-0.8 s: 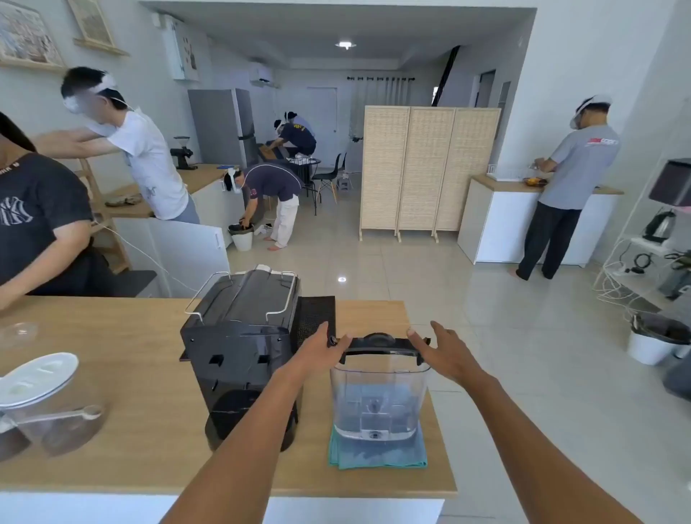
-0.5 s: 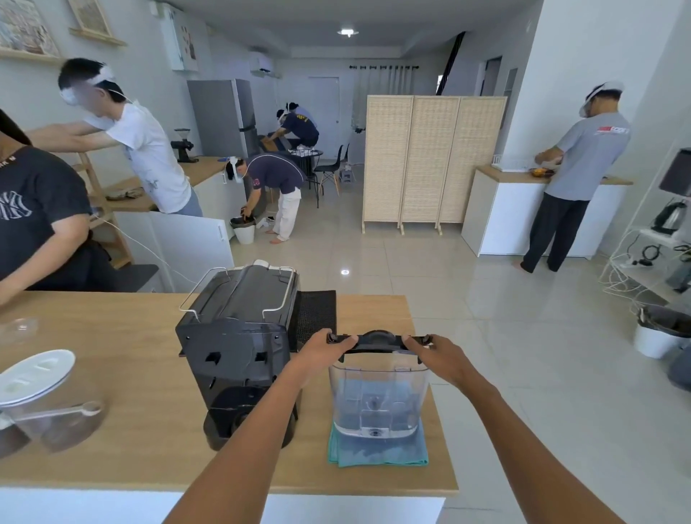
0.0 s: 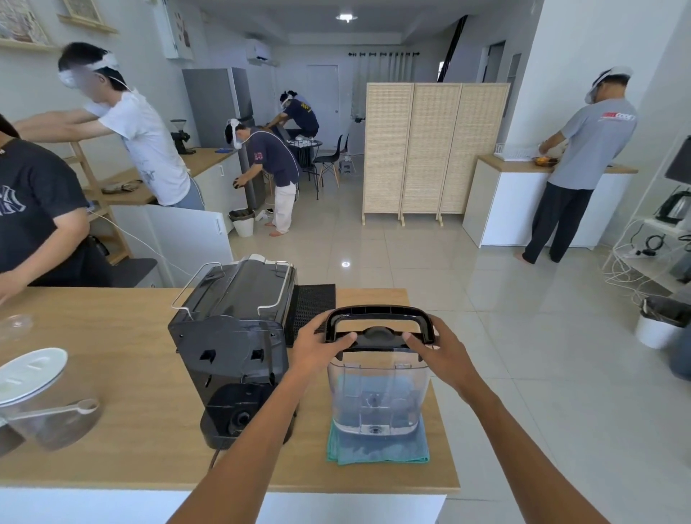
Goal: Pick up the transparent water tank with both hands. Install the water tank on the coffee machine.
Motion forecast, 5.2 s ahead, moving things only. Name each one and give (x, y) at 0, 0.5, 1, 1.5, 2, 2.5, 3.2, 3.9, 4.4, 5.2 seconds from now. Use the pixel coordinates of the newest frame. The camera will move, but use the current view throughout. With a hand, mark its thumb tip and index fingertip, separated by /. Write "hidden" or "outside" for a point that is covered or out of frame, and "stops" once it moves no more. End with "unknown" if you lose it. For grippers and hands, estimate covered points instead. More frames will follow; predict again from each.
transparent water tank with black lid: (378, 385) (377, 385) (377, 384) (378, 383) (378, 380) (378, 381) (303, 380) (209, 370) (201, 362) (207, 370)
left hand: (354, 339)/(339, 317) (354, 341)/(343, 313) (342, 309)/(345, 307) (347, 324)/(342, 308) (358, 352)/(332, 313) (368, 384)/(333, 321) (283, 400)/(233, 319) (187, 376)/(150, 310) (184, 362)/(153, 303) (191, 372)/(157, 321)
right hand: (405, 335)/(416, 317) (413, 307)/(415, 301) (411, 308)/(423, 295) (412, 325)/(426, 298) (404, 356)/(427, 315) (395, 390)/(417, 326) (327, 397)/(358, 314) (227, 385)/(280, 314) (218, 367)/(278, 310) (225, 372)/(282, 322)

